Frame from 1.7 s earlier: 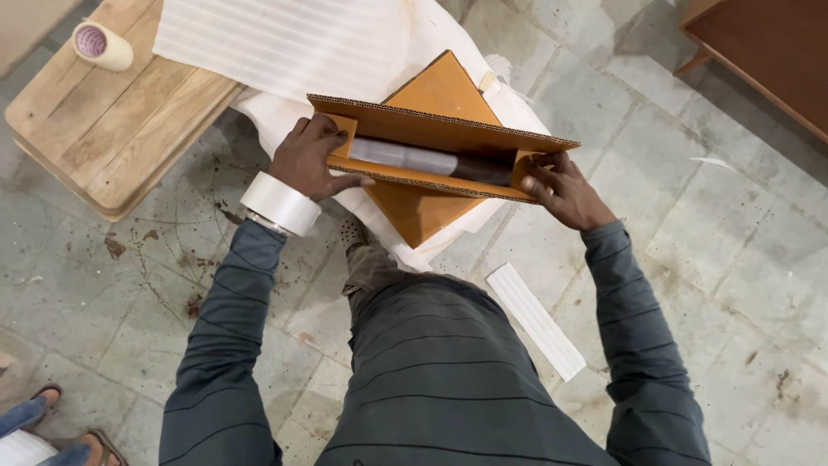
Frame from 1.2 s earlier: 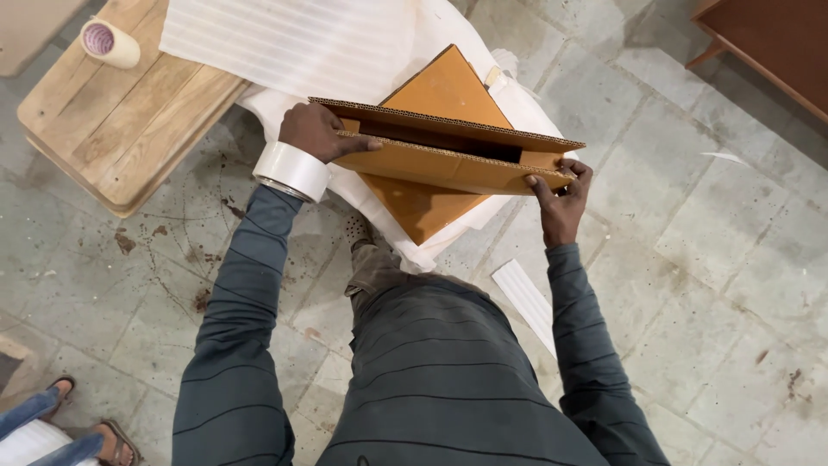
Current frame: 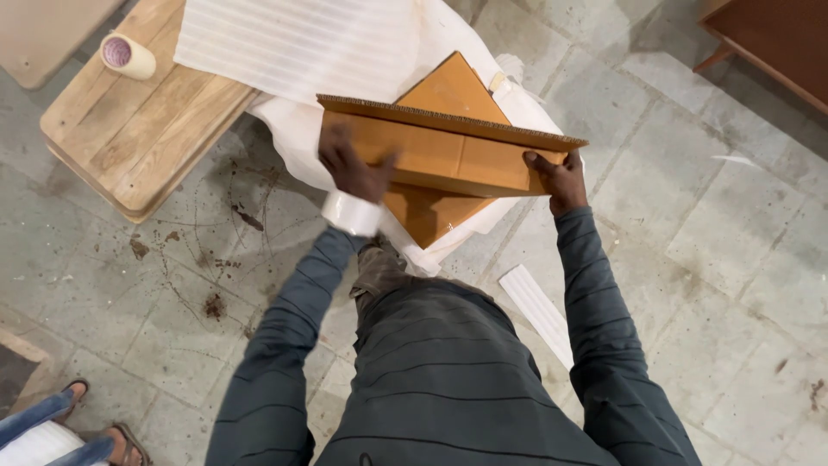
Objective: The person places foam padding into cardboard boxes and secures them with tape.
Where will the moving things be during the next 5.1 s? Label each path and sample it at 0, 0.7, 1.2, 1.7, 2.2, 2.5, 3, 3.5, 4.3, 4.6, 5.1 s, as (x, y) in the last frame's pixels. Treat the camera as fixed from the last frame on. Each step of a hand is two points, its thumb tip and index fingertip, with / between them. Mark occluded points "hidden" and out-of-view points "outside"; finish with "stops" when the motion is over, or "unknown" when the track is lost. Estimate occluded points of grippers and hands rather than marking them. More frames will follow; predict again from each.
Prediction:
flat orange cardboard box: (446, 153) (440, 153) (441, 159) (445, 154) (445, 158) (446, 156) (450, 162) (445, 166) (431, 188) stops
clear packing tape roll: (352, 214) (373, 217) (376, 226) (366, 188) (360, 197) (378, 203) (374, 194) (494, 100) (517, 137) (511, 136) (508, 135)
left hand: (401, 148)/(347, 117) (427, 179)/(411, 139) (426, 179)/(409, 156) (420, 183)/(420, 112) (423, 177)/(421, 119) (443, 191)/(449, 127) (443, 181)/(450, 131) (547, 87)/(555, 82) (500, 96)/(516, 107) (497, 116)/(505, 117) (496, 114)/(496, 114)
right hand: (529, 154)/(543, 136) (480, 143)/(482, 125) (479, 171)/(477, 161) (475, 184)/(480, 158) (480, 193)/(490, 133) (480, 197)/(490, 135) (508, 121)/(515, 107) (479, 133)/(514, 113) (493, 155)/(532, 140) (486, 152)/(522, 131) (484, 151)/(521, 131)

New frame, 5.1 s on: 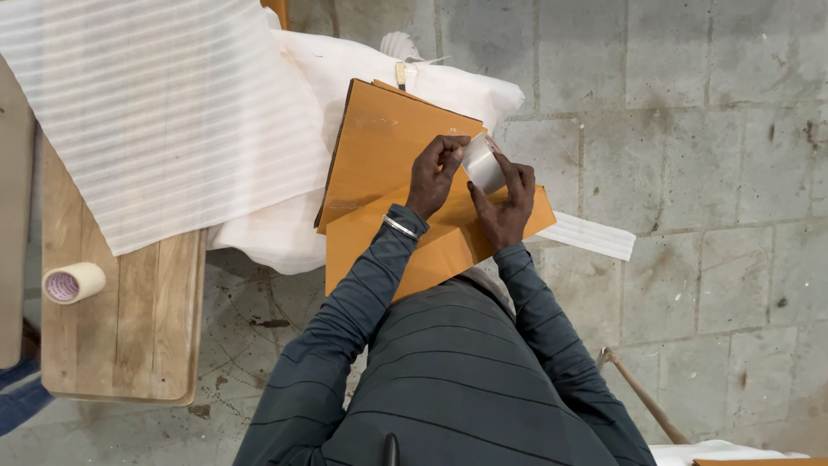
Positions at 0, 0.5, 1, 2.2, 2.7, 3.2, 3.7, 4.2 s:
flat orange cardboard box: (437, 243) (437, 243) (437, 243) (437, 216) (432, 210) (438, 205) (445, 210) (406, 195)
clear packing tape roll: (484, 163) (481, 176) (536, 252) (520, 217) (526, 203) (516, 241) (503, 222) hidden
left hand: (461, 151)/(460, 149) (475, 148)/(469, 151) (473, 166)/(465, 174) (476, 160)/(463, 169) (485, 214)/(462, 158) (490, 204)/(468, 156) (515, 225)/(524, 206) (488, 201)/(485, 198)
right hand: (471, 188)/(496, 155) (471, 196)/(496, 169) (540, 254)/(532, 250) (526, 217)/(518, 222) (530, 189)/(535, 168) (516, 229)/(512, 231) (494, 219)/(489, 205) (474, 216)/(481, 203)

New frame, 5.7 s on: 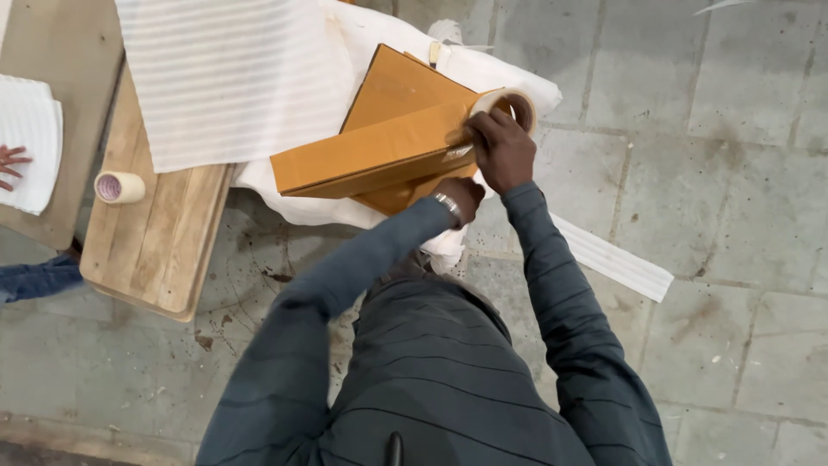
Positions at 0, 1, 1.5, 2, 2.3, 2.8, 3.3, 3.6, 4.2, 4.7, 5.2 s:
flat orange cardboard box: (386, 153) (412, 157) (408, 148) (415, 148) (409, 153) (419, 161) (392, 165) (371, 148) (371, 148) (374, 140) (346, 128)
clear packing tape roll: (505, 116) (465, 180) (460, 169) (459, 177) (452, 193) (517, 212) (353, 190) (341, 168) (332, 197) (320, 198) (320, 199)
left hand: (472, 200)/(474, 194) (497, 125)/(466, 122) (491, 125)/(458, 132) (493, 123)/(462, 139) (489, 121)/(448, 139) (439, 158)/(439, 134) (328, 146)/(367, 147) (335, 157)/(347, 142) (323, 121)/(328, 137) (328, 140)/(332, 151) (297, 149)/(344, 151)
right hand: (474, 132)/(475, 127) (487, 166)/(490, 164) (483, 164)/(484, 158) (477, 178)/(478, 173) (466, 179)/(469, 175) (525, 208)/(538, 199) (352, 194)/(367, 162) (327, 172)/(351, 131) (323, 230)/(347, 179) (314, 229)/(336, 184) (317, 232)/(337, 188)

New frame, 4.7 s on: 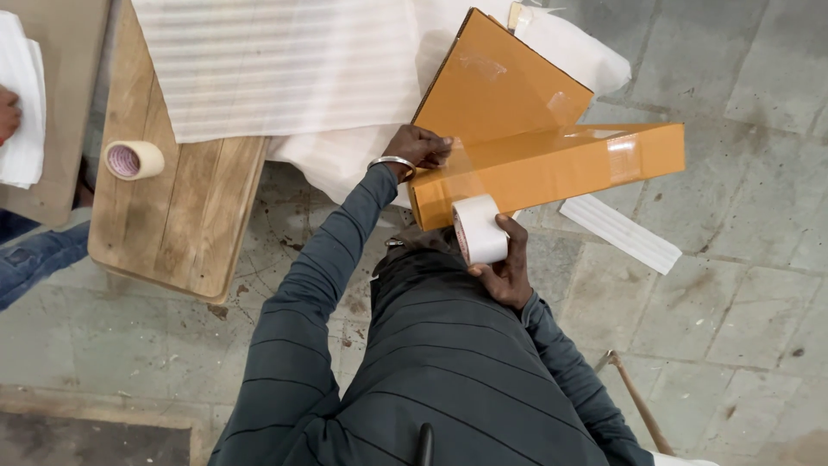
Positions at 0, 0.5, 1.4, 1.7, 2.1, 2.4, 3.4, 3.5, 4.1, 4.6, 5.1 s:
flat orange cardboard box: (543, 166) (539, 162) (568, 196) (579, 209) (585, 207) (580, 227) (543, 166) (543, 167) (538, 151) (539, 147) (546, 164)
clear packing tape roll: (480, 230) (478, 230) (481, 228) (482, 275) (466, 232) hidden hidden hidden (485, 276) (538, 194) (546, 193)
left hand: (451, 142)/(444, 150) (451, 170)/(472, 158) (454, 208)/(436, 157) (452, 214)/(440, 160) (442, 212)/(438, 159) (481, 256)/(493, 228) (470, 211)/(466, 205) (472, 214)/(469, 205) (472, 197)/(469, 195) (474, 188)/(469, 186) (476, 220)/(473, 218)
right hand: (473, 265)/(501, 216) (473, 267)/(502, 221) (483, 227)/(497, 206) (485, 259)/(478, 255) (467, 226)/(463, 223) (471, 228)/(467, 218) (465, 221)/(464, 212) (466, 219)/(465, 212) (478, 269)/(481, 265) (492, 197)/(493, 200) (497, 201)/(503, 205)

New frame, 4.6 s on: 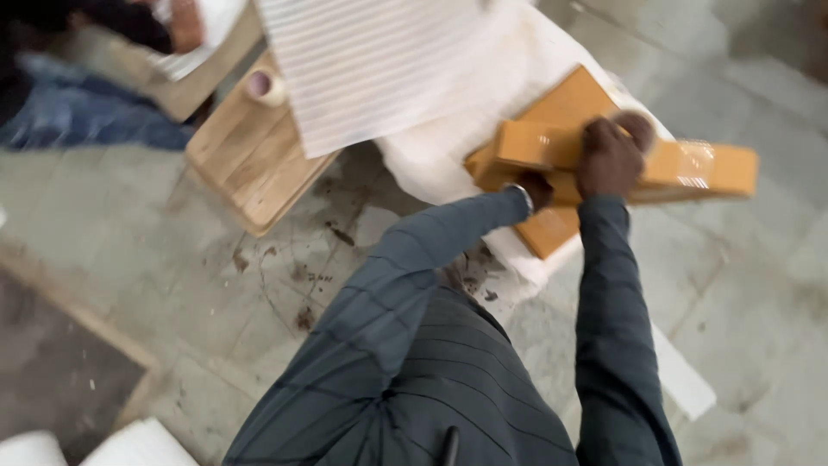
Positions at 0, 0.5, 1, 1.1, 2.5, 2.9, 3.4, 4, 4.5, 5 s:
flat orange cardboard box: (618, 166) (629, 169) (619, 156) (619, 160) (602, 141) (579, 141) (550, 156) (563, 144) stops
clear packing tape roll: (631, 133) (639, 134) (590, 194) (554, 186) (511, 241) (491, 302) (485, 308) (532, 255) (546, 385) (532, 412)
left hand: (544, 195)/(540, 194) (541, 212)/(539, 211) (574, 138)/(557, 102) (571, 142)/(554, 108) (579, 119)/(624, 45) (553, 97)/(551, 68) (509, 111)/(505, 85) (539, 251)/(550, 272) (559, 396)/(580, 402) (552, 450)/(577, 444)
right hand: (590, 131)/(589, 133) (592, 137)/(596, 142) (591, 187)/(600, 184) (568, 185)/(577, 182) (512, 236)/(523, 238) (494, 295)/(503, 298) (490, 300)/(496, 305) (527, 262)/(529, 260) (549, 409)/(555, 405) outside

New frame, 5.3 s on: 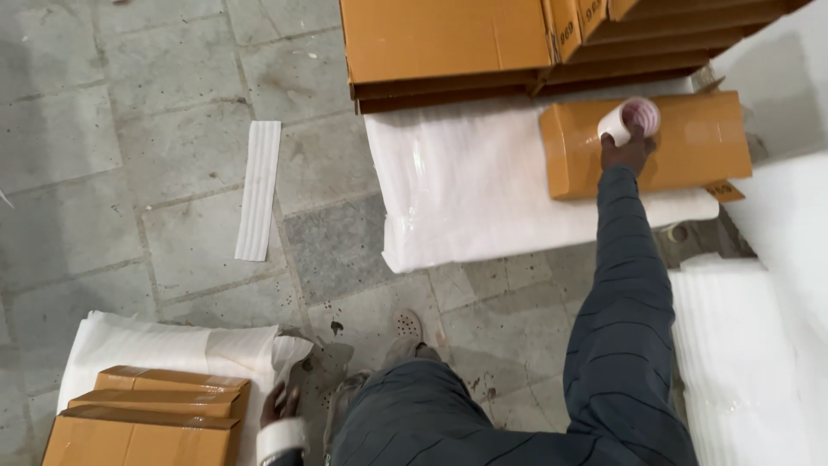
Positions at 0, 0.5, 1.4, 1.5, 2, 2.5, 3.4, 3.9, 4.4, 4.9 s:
clear packing tape roll: (281, 439) (288, 443) outside outside outside outside outside outside outside outside
tall open orange cardboard box: (647, 145) (647, 145) (642, 140) (641, 139) (585, 164) (241, 315) outside outside outside outside
left hand: (298, 388)/(282, 381) (294, 403)/(285, 407) (284, 429)/(280, 428) (285, 428)/(281, 425) (291, 424)/(281, 420) (232, 425)/(165, 405) outside outside outside outside
right hand: (605, 134)/(635, 118) outside (608, 155)/(591, 164) (604, 152)/(588, 162) (502, 245)/(509, 233) (319, 341)/(301, 309) outside outside outside outside

